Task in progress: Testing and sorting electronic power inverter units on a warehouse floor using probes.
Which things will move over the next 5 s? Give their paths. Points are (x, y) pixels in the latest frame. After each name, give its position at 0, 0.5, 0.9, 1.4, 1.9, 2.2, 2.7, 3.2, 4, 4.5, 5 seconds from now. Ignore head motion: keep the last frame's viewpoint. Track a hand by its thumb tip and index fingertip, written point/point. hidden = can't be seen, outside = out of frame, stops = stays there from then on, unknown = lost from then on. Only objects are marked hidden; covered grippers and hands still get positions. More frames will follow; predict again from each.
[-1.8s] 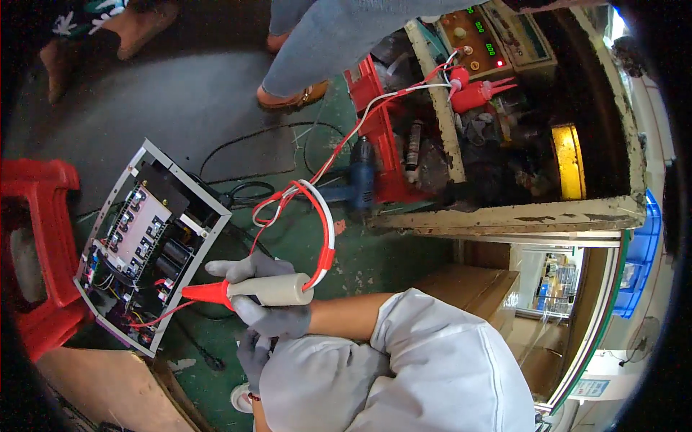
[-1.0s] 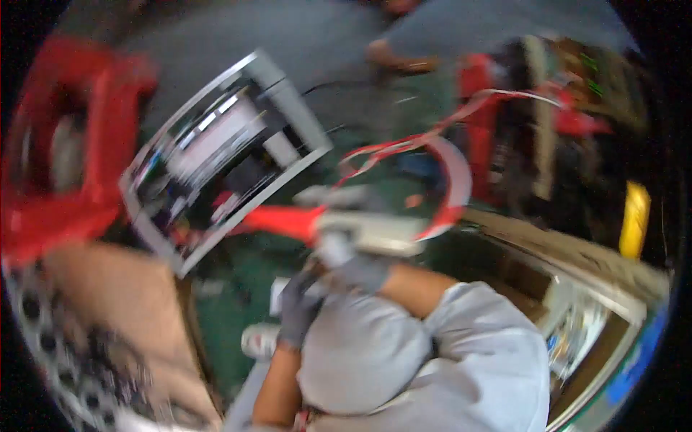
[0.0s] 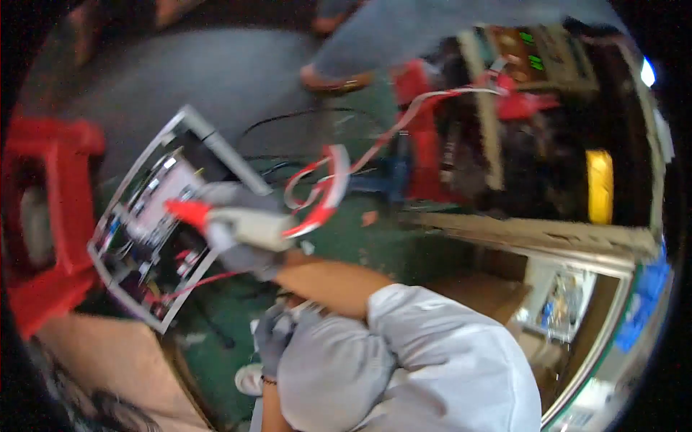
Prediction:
red and white test probe: (229, 221) (216, 221) (215, 224) (224, 220) (227, 220) (246, 217) (418, 232) (396, 249) (382, 246) (373, 276) (373, 276)
open-frame power inverter: (173, 216) (173, 216) (173, 216) (173, 216) (173, 216) (173, 216) (173, 216) (173, 216) (182, 208) (183, 219) (267, 243)
red alligator clip lead: (157, 299) (157, 299) (157, 299) (157, 299) (157, 299) (154, 291) (210, 329) (346, 273) stops
left hand: (286, 318)/(283, 304) (279, 323)/(281, 314) (279, 324)/(279, 313) (289, 323)/(284, 310) (171, 334)/(147, 325) (154, 298)/(139, 276) (230, 335)/(200, 319) (333, 288)/(320, 261) (125, 279)/(106, 273) (117, 276)/(116, 278) (246, 355)/(232, 355)
right hand: (218, 218)/(211, 197) (208, 223)/(207, 217) (207, 225)/(203, 219) (208, 220)/(215, 226) (299, 187)/(278, 161) (326, 190)/(296, 163) (468, 214)/(440, 200) (392, 261)/(406, 245) (389, 242)/(399, 229) (227, 156)/(227, 141) (345, 194)/(343, 168)

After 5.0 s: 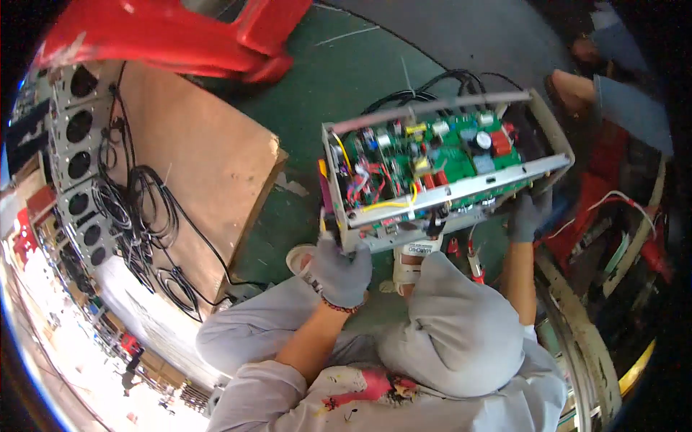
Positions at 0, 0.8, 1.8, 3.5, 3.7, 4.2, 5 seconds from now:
open-frame power inverter: (438, 167) (429, 213) (457, 287) (132, 155) (120, 160) (133, 150) (81, 319)
black power cord with plug: (432, 89) (433, 114) (334, 164) (106, 102) (93, 106) hidden hidden
left hand: (351, 239)/(338, 229) (395, 133)/(381, 97) (336, 371)/(322, 308) (112, 114)/(136, 95) (105, 125)/(127, 103) (135, 204)/(133, 193) (91, 397)/(122, 378)
right hand: (523, 189)/(536, 170) (508, 211)/(519, 203) (567, 218)/(561, 197) (176, 204)/(200, 187) (159, 207)/(176, 189) (145, 137)/(154, 110) (58, 322)/(56, 302)

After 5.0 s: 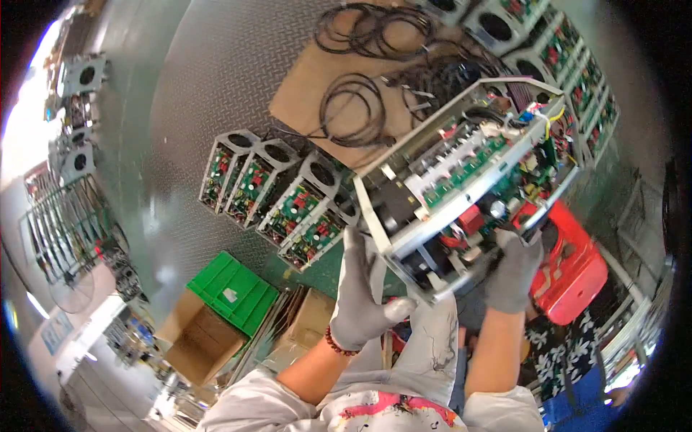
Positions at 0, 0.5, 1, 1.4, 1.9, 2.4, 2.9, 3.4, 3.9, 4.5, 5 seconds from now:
open-frame power inverter: (467, 184) (300, 79) (285, 93) (295, 87) (293, 90) (295, 94) (304, 87) (334, 83) (282, 71) (312, 89) (308, 81)
black power cord with plug: hidden hidden hidden hidden hidden (378, 110) (389, 41) (312, 30) (224, 33) (256, 98) (258, 90)
left hand: (418, 297)/(352, 213) (277, 127)/(259, 119) (274, 142)/(255, 128) (281, 132)/(264, 122) (283, 130)/(266, 125) (314, 148)/(280, 142) (285, 130)/(272, 128) (281, 133)/(276, 120) (274, 132)/(240, 132) (280, 118)/(287, 124) (283, 105)/(268, 116)
right hand: (507, 232)/(516, 204) (340, 96)/(338, 82) (334, 115)/(324, 98) (344, 105)/(339, 88) (329, 90)/(341, 82) (388, 98)/(385, 103) (392, 44)/(399, 44) (369, 65)/(371, 59) (276, 51)/(254, 41) (278, 76)/(270, 79) (268, 77)/(268, 78)

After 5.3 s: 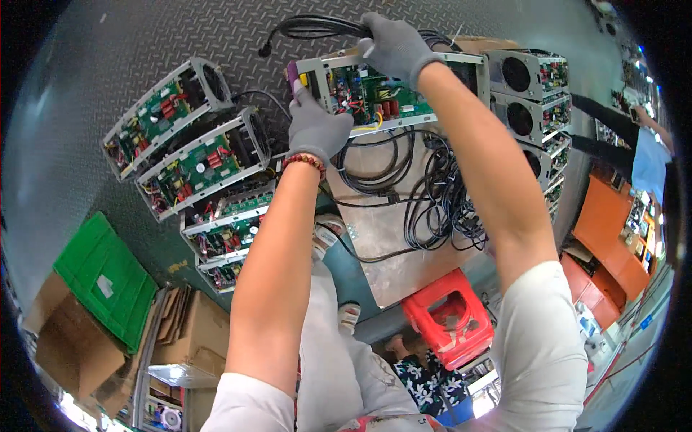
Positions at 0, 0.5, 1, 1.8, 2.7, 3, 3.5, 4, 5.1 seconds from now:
open-frame power inverter: (384, 92) (390, 91) (339, 125) hidden (389, 86) stops
open-frame power inverter: (222, 275) (222, 275) (222, 275) (260, 250) (321, 315) (330, 326) (416, 335) (410, 328) (425, 282)
black power cord with plug: hidden hidden hidden (384, 246) (355, 307) (340, 299) (374, 367) (365, 369) (381, 318)
black power cord with plug: (319, 28) (552, 76) (484, 160) hidden hidden hidden hidden hidden hidden
left hand: (341, 118)/(291, 86) (335, 115)/(289, 86) (340, 131)/(304, 109) (263, 270)/(253, 270) (305, 349)/(296, 355) (314, 367)/(309, 376) (393, 349)/(393, 350) (399, 328)/(402, 321) (404, 298)/(418, 290)
right hand: (369, 44)/(368, 28) (594, 103)/(583, 90) (514, 169)/(508, 162) (352, 253)/(358, 244) (357, 360)/(350, 353) (344, 352)/(342, 350) (360, 396)/(357, 395) (356, 384)/(352, 383) (352, 334)/(362, 332)

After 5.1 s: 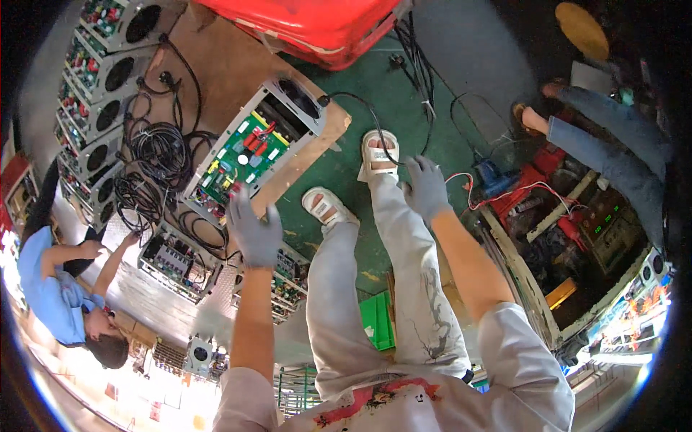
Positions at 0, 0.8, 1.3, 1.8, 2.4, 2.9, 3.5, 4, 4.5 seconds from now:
red alligator clip lead: (440, 200) (440, 200) (421, 199) (469, 134) (448, 134) (423, 131) (420, 128) (402, 92) (414, 92)
black power cord with plug: (416, 70) (416, 70) (416, 70) (390, 83) (415, 106) (403, 108) (403, 106) (376, 90) (396, 101)
left hand: (268, 205)/(248, 191) (324, 305)/(316, 306) (399, 170)/(398, 163) (386, 75)/(372, 58) (401, 134)/(404, 122) (390, 137)/(397, 125) (394, 133)/(398, 124) (370, 93)/(365, 82) (409, 147)/(406, 132)
right hand: (409, 180)/(411, 158) (474, 269)/(468, 275) (422, 211)/(427, 213) (477, 138)/(481, 129) (449, 139)/(456, 127) (424, 145)/(427, 135) (415, 138)/(419, 131) (399, 114)/(405, 102) (438, 186)/(443, 179)

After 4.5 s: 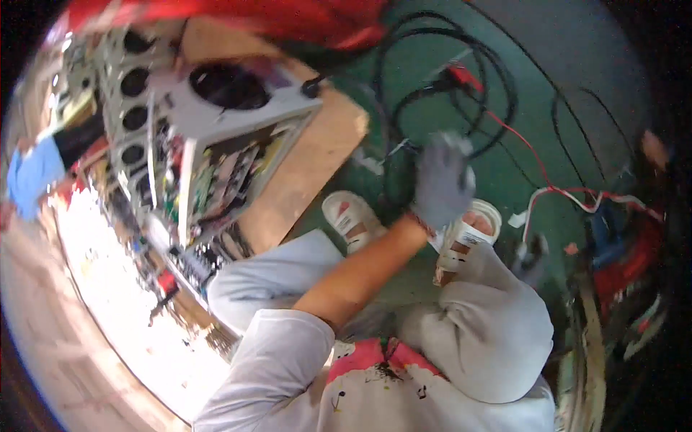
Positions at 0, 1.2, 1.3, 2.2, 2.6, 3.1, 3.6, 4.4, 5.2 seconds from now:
red and white test probe: hidden (467, 235) (443, 235) (396, 184) (386, 173) (381, 167) (354, 172) stops
left hand: (469, 172)/(465, 146) (456, 294)/(474, 242) (439, 258)/(454, 228) (397, 199)/(404, 201) (381, 186)/(393, 188) (376, 180)/(386, 181) (351, 164)/(373, 172) (352, 167)/(364, 172) (352, 170)/(373, 169)
right hand: (520, 244)/(530, 233) (566, 279)/(564, 220) (527, 286)/(521, 235) (406, 239)/(411, 222) (401, 231)/(406, 216) (395, 223)/(399, 211) (374, 217)/(378, 211) (370, 219)/(385, 214) (374, 223)/(385, 223)

